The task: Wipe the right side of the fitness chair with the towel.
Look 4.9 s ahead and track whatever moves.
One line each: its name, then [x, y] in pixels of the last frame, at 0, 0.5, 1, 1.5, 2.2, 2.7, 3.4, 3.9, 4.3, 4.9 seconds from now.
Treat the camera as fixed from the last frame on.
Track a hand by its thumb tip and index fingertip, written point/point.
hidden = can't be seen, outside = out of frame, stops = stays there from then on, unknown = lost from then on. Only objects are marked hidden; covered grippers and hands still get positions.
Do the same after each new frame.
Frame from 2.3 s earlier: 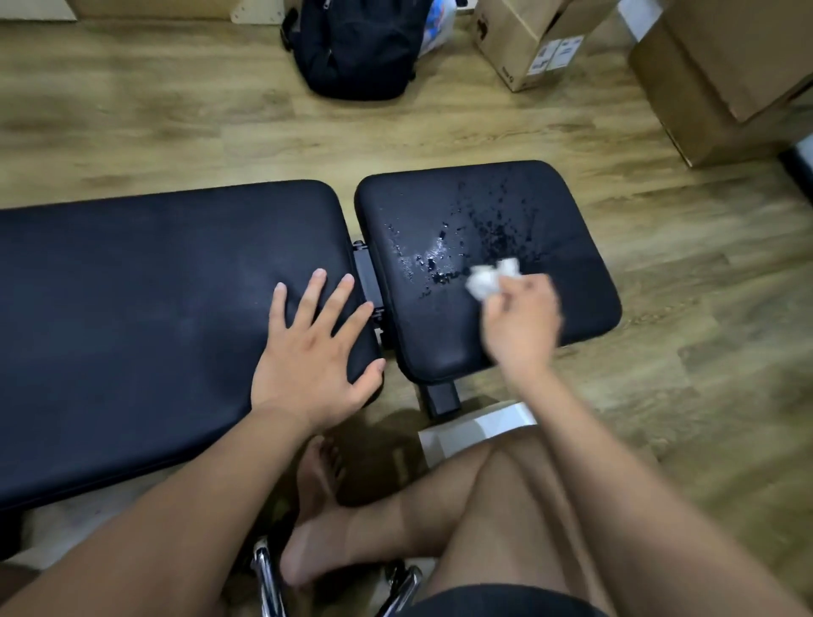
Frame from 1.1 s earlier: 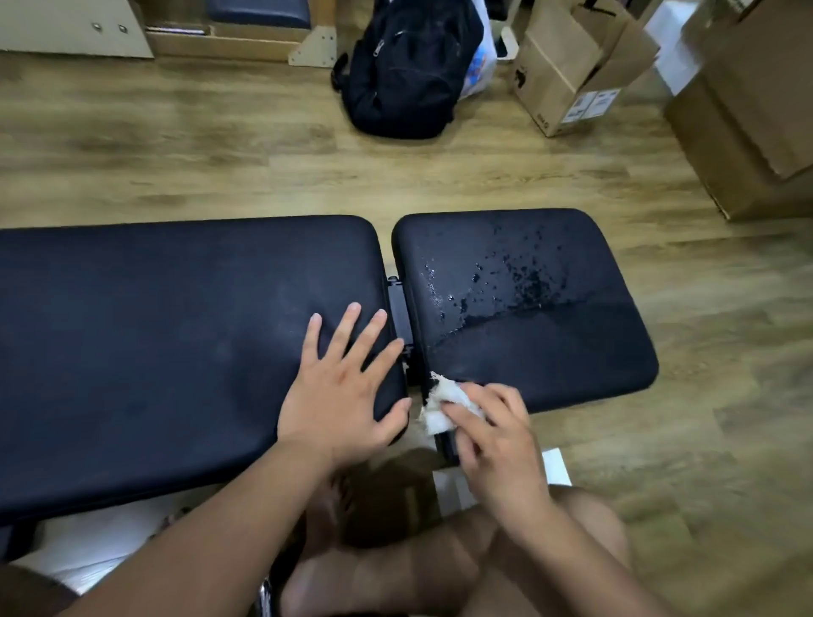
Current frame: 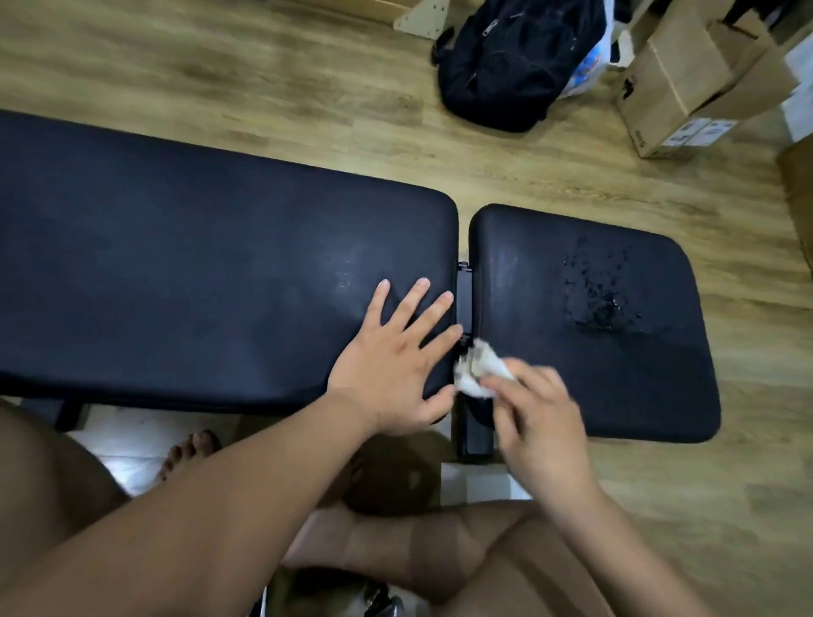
small white towel: [480, 370] [486, 191] [481, 368] [538, 410] [523, 202] [674, 244] [734, 340] [513, 347] [638, 374] [691, 361]
left hand: [456, 382]/[456, 319] [456, 381]/[455, 314] [449, 373]/[439, 321] [445, 371]/[435, 322] stops
right hand: [505, 393]/[483, 377] [506, 211]/[487, 198] [497, 401]/[477, 379] [530, 432]/[518, 390] [522, 238]/[517, 211] [661, 276]/[656, 254] [716, 357]/[723, 341] [553, 387]/[547, 371] [591, 404]/[593, 384] [649, 389]/[647, 379]

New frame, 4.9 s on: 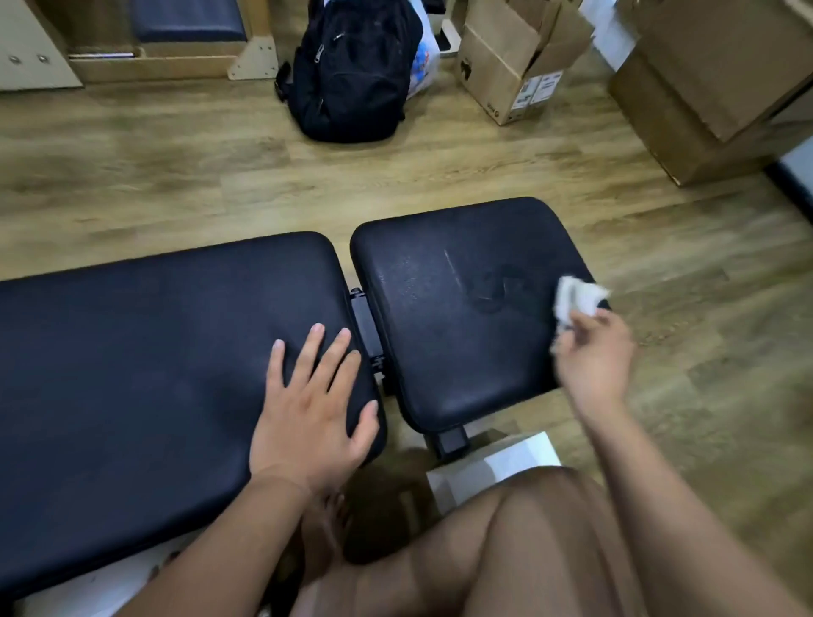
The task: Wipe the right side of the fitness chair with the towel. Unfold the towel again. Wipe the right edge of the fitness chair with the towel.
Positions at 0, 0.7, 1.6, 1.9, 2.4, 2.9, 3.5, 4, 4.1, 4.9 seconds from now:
small white towel: [577, 302] [521, 260] [470, 309] [446, 270] [536, 293] [507, 296] [484, 254] [547, 203] [537, 196] [448, 208]
right hand: [553, 340]/[553, 330] [518, 300]/[517, 289] [477, 286]/[480, 287] [491, 245]/[489, 247] [574, 261]/[579, 263] [523, 287]/[518, 275] [470, 291]/[466, 271] [551, 232]/[543, 209] [533, 233]/[527, 204] [459, 250]/[447, 218]

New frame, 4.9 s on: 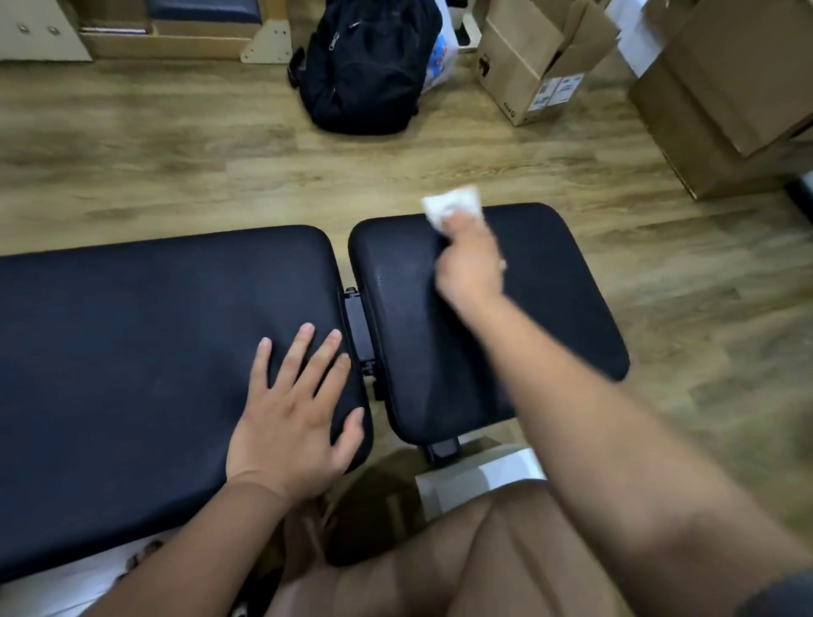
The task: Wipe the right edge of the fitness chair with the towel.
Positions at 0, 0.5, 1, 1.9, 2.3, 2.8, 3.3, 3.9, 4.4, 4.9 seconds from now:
small white towel: [452, 209] [593, 270] [471, 365] [633, 359] [458, 447] [382, 473] [386, 311] [355, 265] [476, 217] [344, 239]
left hand: [356, 411]/[337, 361] [355, 410]/[333, 359] [356, 407]/[334, 356] [354, 405]/[329, 356] [356, 406]/[331, 356] [360, 405]/[335, 355] [329, 317]/[318, 264] [329, 316]/[320, 263] [330, 324]/[321, 279] [328, 324]/[320, 279]
right hand: [461, 253]/[451, 219] [599, 315]/[582, 284] [496, 416]/[474, 384] [616, 395]/[621, 361] [492, 432]/[505, 423] [390, 467]/[401, 433] [384, 315]/[380, 303] [354, 272]/[347, 271] [469, 210]/[473, 220] [345, 227]/[359, 239]

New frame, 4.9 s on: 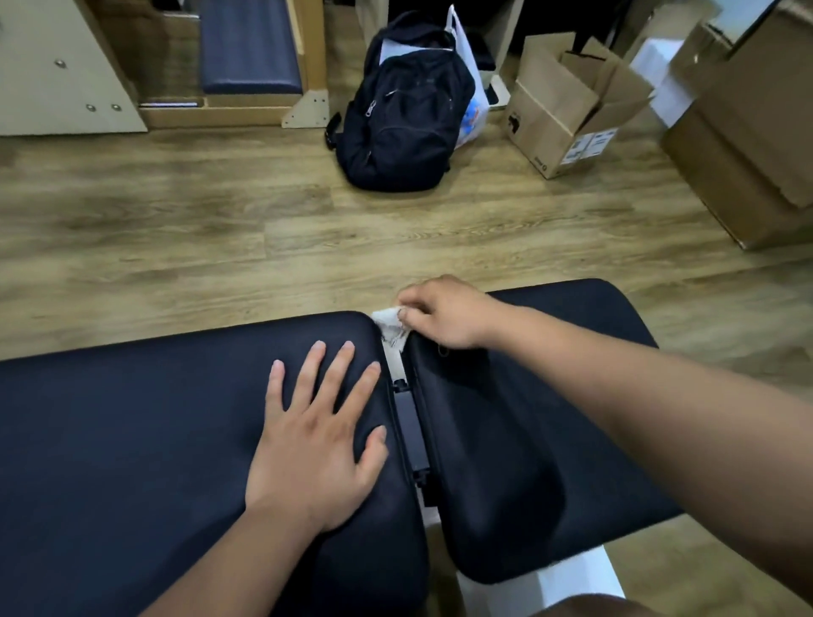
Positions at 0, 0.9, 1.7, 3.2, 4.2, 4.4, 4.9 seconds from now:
small white towel: [393, 326] [528, 306] [705, 406] [459, 464] [619, 308] [438, 331] [635, 315]
right hand: [395, 313]/[408, 325] [534, 306]/[525, 312] [704, 402]/[694, 424] [453, 500]/[438, 460] [591, 328]/[586, 323] [432, 354]/[427, 346] [624, 328]/[620, 325]

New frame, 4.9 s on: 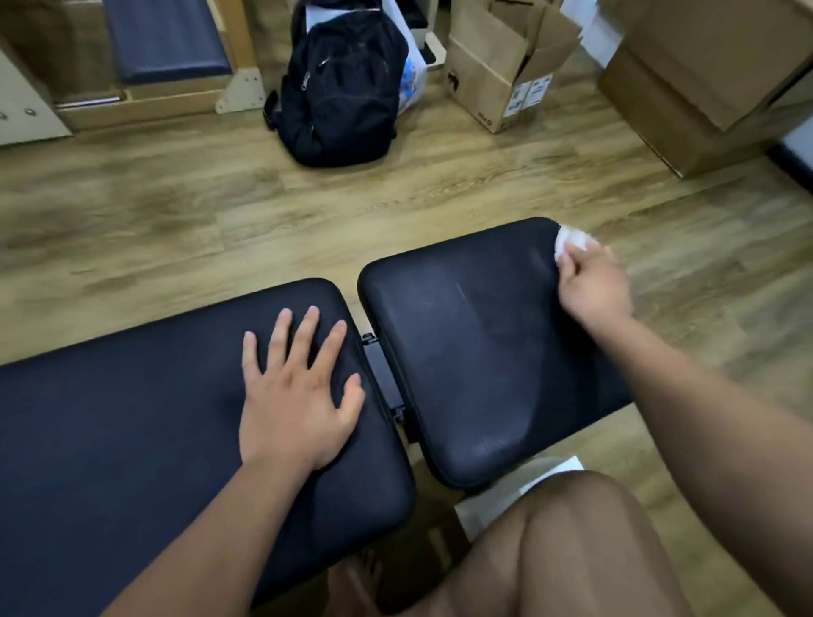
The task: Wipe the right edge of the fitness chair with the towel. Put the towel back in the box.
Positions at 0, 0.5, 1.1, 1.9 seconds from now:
small white towel: [573, 244] [466, 310] [469, 426] outside
left hand: [353, 371]/[335, 321] [353, 372]/[335, 323] [352, 373]/[335, 322] [287, 603]/[273, 513]
right hand: [563, 257]/[563, 256] [500, 331]/[484, 310] [470, 475]/[446, 456] outside

